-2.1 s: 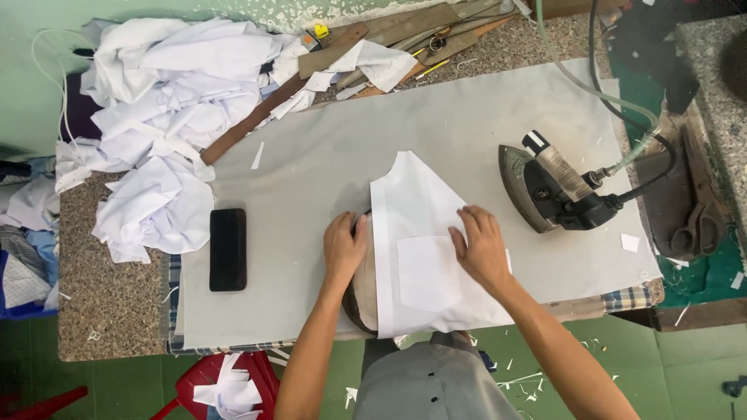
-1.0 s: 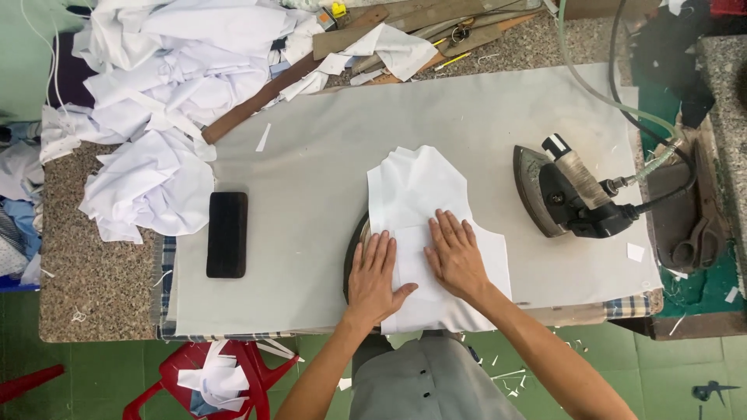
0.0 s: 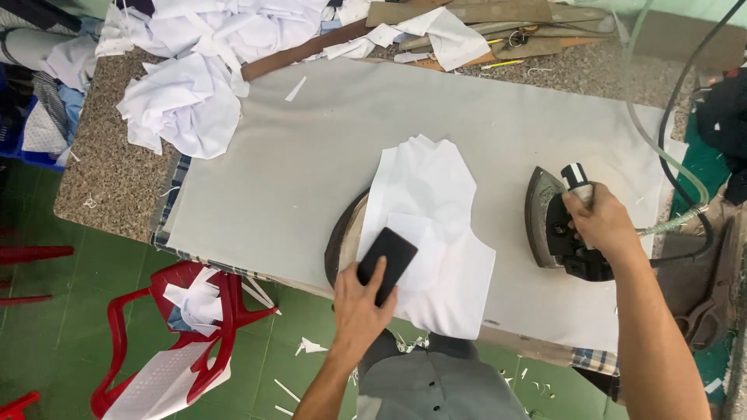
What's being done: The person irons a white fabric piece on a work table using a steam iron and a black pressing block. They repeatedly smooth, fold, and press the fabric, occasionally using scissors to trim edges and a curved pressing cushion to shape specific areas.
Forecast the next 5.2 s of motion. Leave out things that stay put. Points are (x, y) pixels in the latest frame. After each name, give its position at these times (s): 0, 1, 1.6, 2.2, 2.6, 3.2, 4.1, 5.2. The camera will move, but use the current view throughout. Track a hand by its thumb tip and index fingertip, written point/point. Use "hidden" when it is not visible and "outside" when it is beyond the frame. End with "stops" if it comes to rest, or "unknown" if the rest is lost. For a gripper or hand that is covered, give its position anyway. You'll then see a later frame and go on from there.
steam iron: (574, 228) (398, 262) (394, 216) (396, 195) (446, 183) (566, 232) (572, 236) (425, 227)
black pressing block: (385, 264) (346, 311) (367, 282) (376, 268) (381, 226) (391, 173) (351, 282) (372, 302)
left hand: (394, 286)/(384, 258) (360, 330)/(348, 304) (384, 304)/(367, 282) (392, 292)/(373, 270) (396, 242)/(377, 219) (406, 185)/(387, 159) (364, 304)/(349, 278) (391, 321)/(369, 298)
right hand: (568, 195)/(576, 204) (348, 260)/(374, 243) (344, 221)/(365, 202) (348, 199)/(371, 186) (418, 170)/(438, 158) (571, 213)/(598, 198) (565, 214)/(572, 216) (386, 262)/(400, 234)

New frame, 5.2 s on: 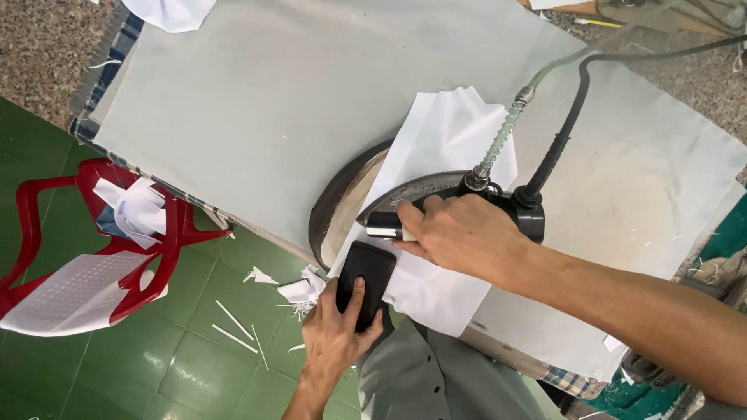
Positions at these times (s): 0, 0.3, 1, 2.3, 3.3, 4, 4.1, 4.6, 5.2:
steam iron: (449, 212) (464, 195) (493, 194) (606, 248) (467, 279) (420, 253) (417, 257) (416, 264) (396, 299)
black pressing block: (363, 285) (368, 275) (372, 266) (261, 156) stops
left hand: (378, 308)/(360, 279) (383, 300)/(366, 272) (388, 292)/(370, 263) (361, 188)/(357, 150) (388, 206)/(416, 167) (377, 219)/(418, 155) (377, 218)/(419, 156) (376, 218)/(418, 159) (381, 211)/(417, 182)
right hand: (396, 248)/(423, 217) (406, 218)/(435, 193) (443, 202)/(471, 179) (609, 220)/(625, 214) (471, 272)/(511, 268) (425, 220)/(440, 237) (419, 226)/(433, 243) (406, 234)/(427, 248) (381, 267)/(401, 285)

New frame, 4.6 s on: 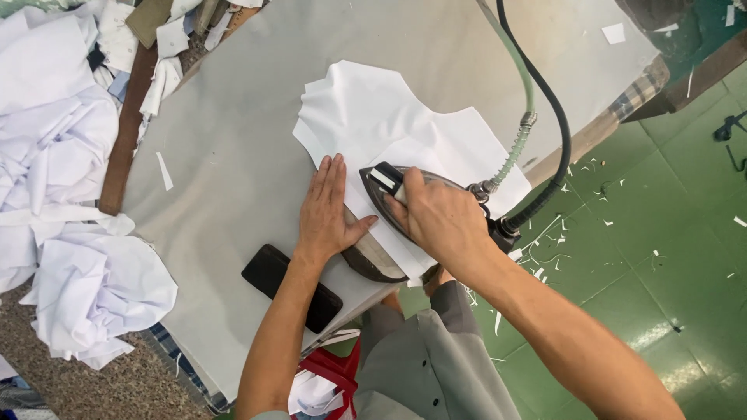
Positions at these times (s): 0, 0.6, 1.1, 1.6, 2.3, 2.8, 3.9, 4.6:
steam iron: (426, 208) (450, 237) (440, 231) (454, 246) (473, 261) (499, 249) (525, 47) (520, 49)
black pressing block: (292, 288) (292, 288) (292, 288) (292, 288) (292, 288) (292, 288) (333, 267) (346, 172)
left hand: (381, 218)/(344, 161) (377, 211)/(365, 169) (378, 211)/(364, 168) (376, 211)/(365, 169) (375, 209)/(364, 168) (371, 208)/(362, 170) (350, 253)/(305, 253) (361, 154)/(328, 142)
right hand: (395, 205)/(417, 191) (415, 238)/(442, 227) (407, 226)/(435, 217) (431, 257)/(459, 241) (452, 276)/(474, 254) (494, 272)/(505, 241) (492, 24)/(527, 12) (491, 26)/(524, 13)

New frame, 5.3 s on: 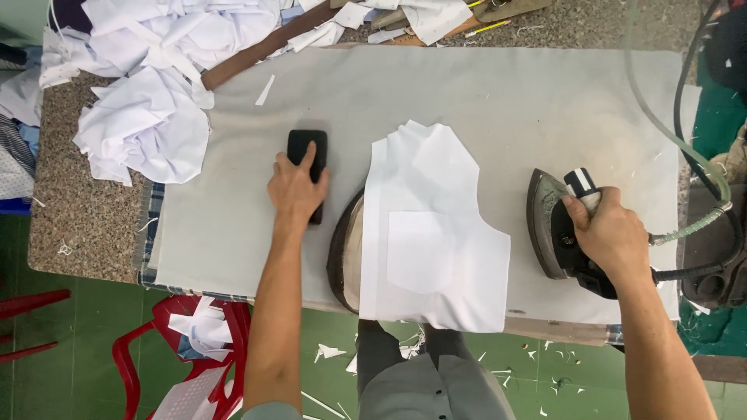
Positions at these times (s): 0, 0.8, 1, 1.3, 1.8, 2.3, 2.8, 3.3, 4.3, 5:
white shirt panel with pocket: (430, 229) (430, 229) (433, 229) (415, 228) (405, 234) stops
steam iron: (578, 229) (577, 227) (578, 227) (581, 229) (579, 228) (568, 252) (504, 354) (393, 252) (544, 191) (550, 184)
black pressing block: (306, 173) (254, 175) (254, 175) (254, 175) (254, 175) (254, 175) (258, 173) (238, 208) (407, 232) (240, 236)
left hand: (325, 170)/(311, 143) (352, 196)/(355, 195) (371, 184)/(374, 197) (345, 190)/(348, 194) (351, 285)/(313, 259) (398, 245)/(389, 199) (273, 197)/(253, 162) (249, 228)/(237, 197) (412, 252)/(421, 226) (320, 220)/(309, 210)
right hand: (570, 198)/(600, 208) (570, 193)/(600, 203) (572, 192)/(600, 203) (571, 192)/(599, 204) (569, 269)/(611, 218) (570, 216)/(585, 229) (504, 323)/(525, 348) (348, 247)/(382, 235) (524, 170)/(551, 162) (446, 185)/(463, 165)

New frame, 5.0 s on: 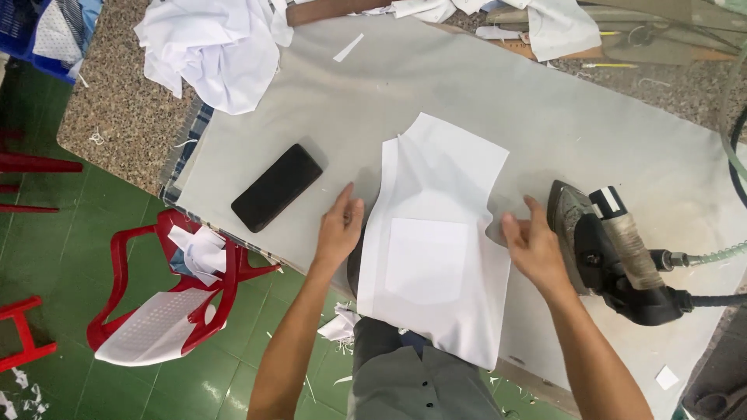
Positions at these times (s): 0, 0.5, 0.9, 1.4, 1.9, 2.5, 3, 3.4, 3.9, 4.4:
white shirt panel with pocket: (434, 239) (428, 241) (421, 241) (421, 241) (421, 241) (421, 241) (421, 241) (426, 245) (369, 258) (246, 202)
steam iron: (613, 254) (613, 254) (609, 247) (469, 279) (456, 285) (561, 326) (615, 312) (642, 262) (640, 256) (640, 256)
black pressing block: (277, 188) (277, 188) (279, 196) (302, 238) (301, 247) (447, 280) (642, 180) stops
round pressing cushion: (354, 268) (354, 268) (354, 268) (354, 268) (354, 268) (354, 268) (354, 268) (354, 268) (354, 268) (422, 255)
left hand: (361, 201)/(351, 185) (359, 183)/(346, 170) (300, 214)/(280, 189) (322, 248)/(299, 235) (320, 258)/(298, 246) (458, 300)/(455, 275) (534, 246)/(539, 223) (368, 294)/(361, 285) (269, 284)/(271, 278) (197, 195)/(206, 188)
right hand: (504, 215)/(526, 198) (479, 164)/(503, 142) (605, 238)/(631, 218) (438, 298)/(454, 262) (420, 315)/(436, 293) (535, 342)/(558, 318) (606, 302)/(632, 287) (578, 218)/(609, 187) (287, 230)/(293, 197) (449, 253)/(454, 257)

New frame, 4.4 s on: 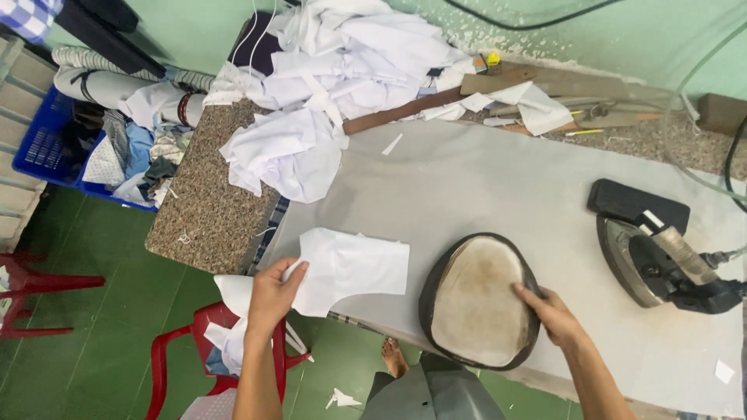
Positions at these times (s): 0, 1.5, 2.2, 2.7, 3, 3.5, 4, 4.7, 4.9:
white shirt panel with pocket: (333, 271) (503, 256) (464, 252) stops
steam iron: (665, 262) (665, 262) (665, 262) (665, 262) (660, 259) (724, 318) (703, 318) (544, 327) (454, 323)
black pressing block: (638, 205) (638, 205) (638, 205) (638, 205) (638, 205) (638, 205) (610, 208) (361, 279) (347, 279)
round pressing cushion: (480, 300) (476, 116) stops
left hand: (303, 267)/(304, 262) (319, 191)/(345, 189) (315, 283)/(328, 254) (361, 286)/(346, 260) (488, 310)/(472, 277) (624, 260)/(640, 233) (608, 232)/(629, 203) (359, 298)/(371, 266) (339, 299)/(357, 263)
right hand: (515, 286)/(513, 293) (700, 326)/(685, 311) (629, 374)/(628, 342) (683, 335)/(696, 324) (645, 245)/(660, 214) (720, 300)/outside (722, 343)/(741, 312) (517, 339)/(532, 327) (424, 330)/(439, 318)

